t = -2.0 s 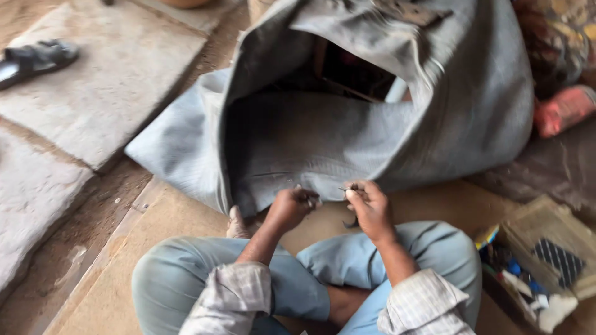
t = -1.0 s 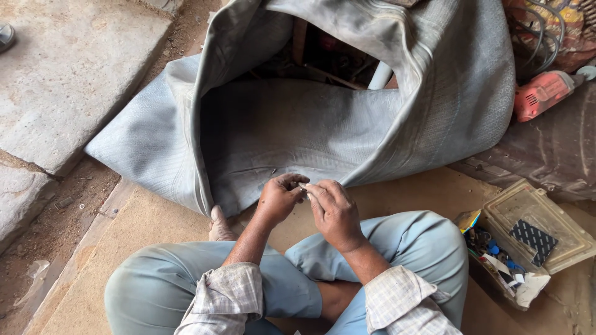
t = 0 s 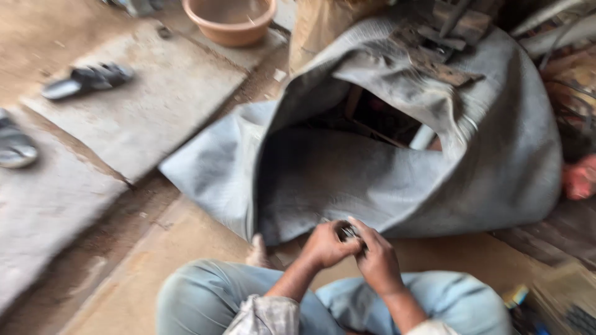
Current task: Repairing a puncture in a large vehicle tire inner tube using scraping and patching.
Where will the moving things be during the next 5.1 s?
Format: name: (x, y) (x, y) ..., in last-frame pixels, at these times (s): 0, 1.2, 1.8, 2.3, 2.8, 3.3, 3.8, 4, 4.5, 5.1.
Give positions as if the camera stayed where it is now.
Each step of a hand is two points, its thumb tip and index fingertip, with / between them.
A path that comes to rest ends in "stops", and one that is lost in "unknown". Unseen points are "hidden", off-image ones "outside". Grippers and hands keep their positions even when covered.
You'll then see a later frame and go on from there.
small cross-shaped valve tool: (350, 234) (355, 235) (355, 235) (356, 240) (356, 238) (359, 241) stops
left hand: (358, 243)/(349, 232) (362, 245)/(347, 230) (355, 242)/(350, 228) (353, 237)/(359, 235) (354, 238)/(359, 235) (355, 239)/(359, 239) stops
right hand: (361, 241)/(358, 217) (358, 245)/(359, 223) (360, 245)/(359, 233) (358, 246)/(361, 236) (357, 242)/(361, 237) (359, 242)/(362, 238) (369, 253)/(372, 251) (364, 251)/(370, 254) (356, 250)/(368, 255) (354, 247)/(358, 258)

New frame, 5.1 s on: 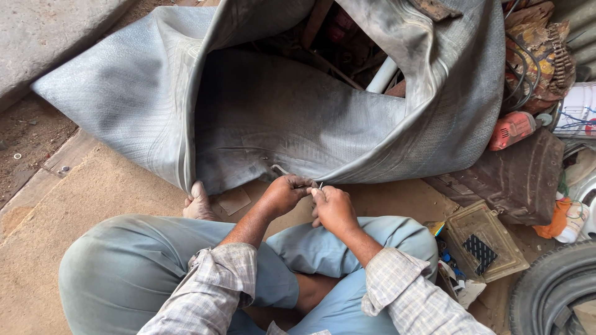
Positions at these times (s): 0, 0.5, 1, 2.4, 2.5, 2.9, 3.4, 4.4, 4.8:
right hand: (313, 192)/(315, 203) (318, 186)/(311, 196) (326, 194)/(322, 181) (322, 184)/(318, 192) (322, 186)/(319, 193) (323, 195)/(320, 184) (320, 193)/(321, 184) (320, 186)/(317, 190) (323, 185)/(319, 189)

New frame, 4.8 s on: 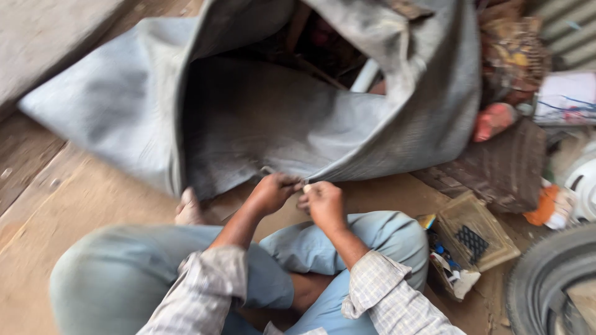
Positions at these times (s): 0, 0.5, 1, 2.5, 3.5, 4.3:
right hand: (308, 187)/(304, 191) (309, 198)/(311, 197) (307, 205)/(308, 202) (316, 204)/(311, 196) (301, 194)/(304, 182) (301, 184)/(301, 186)

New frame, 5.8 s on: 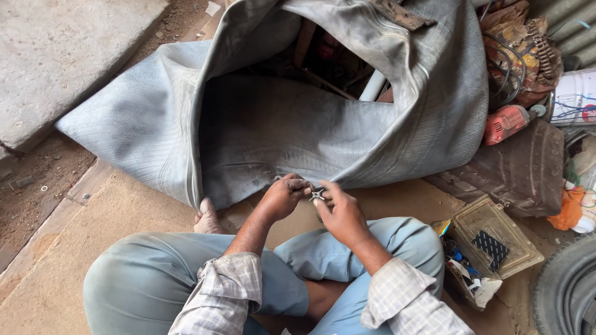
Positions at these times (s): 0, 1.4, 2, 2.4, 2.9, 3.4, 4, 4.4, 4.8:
bent metal valve stem: (289, 181) (300, 196) (299, 198) (293, 193) (286, 186) (292, 183) (282, 180) stops
small cross-shaped valve tool: (317, 195) (305, 200) (308, 203) (323, 209) (314, 195) (311, 187) (302, 187) (306, 192) (311, 195)
left hand: (309, 190)/(310, 186) (306, 182)/(295, 191) (302, 183)/(291, 188) (302, 195)/(290, 191) (289, 190)/(291, 181) (292, 182)/(293, 174) (297, 189)/(301, 187) (297, 196)/(300, 197) (297, 194)/(300, 196)
right hand: (318, 197)/(322, 189) (303, 204)/(307, 202) (306, 201)/(301, 207) (325, 209)/(321, 209) (315, 199)/(311, 197) (311, 188)/(310, 187) (304, 200)/(304, 193) (304, 195)/(307, 199) (312, 199)/(313, 190)

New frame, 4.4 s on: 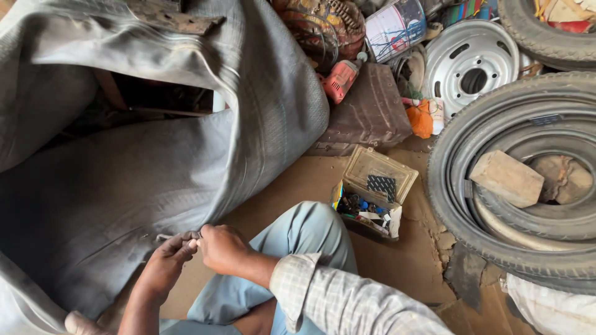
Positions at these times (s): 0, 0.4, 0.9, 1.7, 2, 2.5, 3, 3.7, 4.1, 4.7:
left hand: (197, 243)/(203, 241) (197, 241)/(202, 241) (193, 240)/(199, 236) (197, 236)/(201, 245) (193, 237)/(198, 246) (192, 240)/(203, 250) (193, 239)/(201, 245) (197, 233)/(203, 243) stops
right hand: (200, 241)/(206, 242) (207, 242)/(205, 232) (205, 246)/(209, 244) (210, 251)/(217, 246) (214, 250)/(215, 245) (214, 258)/(215, 253) (199, 250)/(211, 253) (203, 243)/(218, 243) (215, 247)/(205, 235) (218, 250)/(207, 238)

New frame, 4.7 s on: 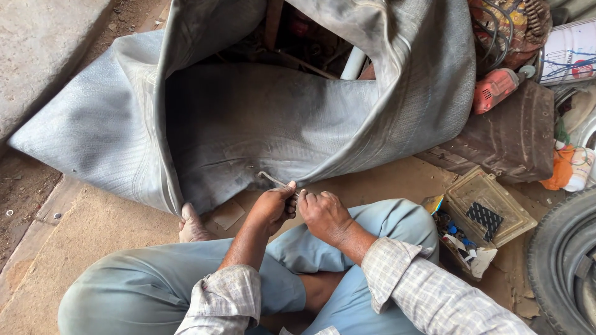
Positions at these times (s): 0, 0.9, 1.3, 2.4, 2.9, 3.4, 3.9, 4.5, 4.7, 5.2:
right hand: (309, 207)/(304, 192) (300, 194)/(301, 203) (302, 191)/(300, 201) (301, 204)/(301, 192) (301, 198)/(303, 193) (308, 204)/(313, 202) (312, 204)/(310, 205) (297, 201)/(306, 204) (295, 199)/(305, 205) (299, 194)/(295, 208)

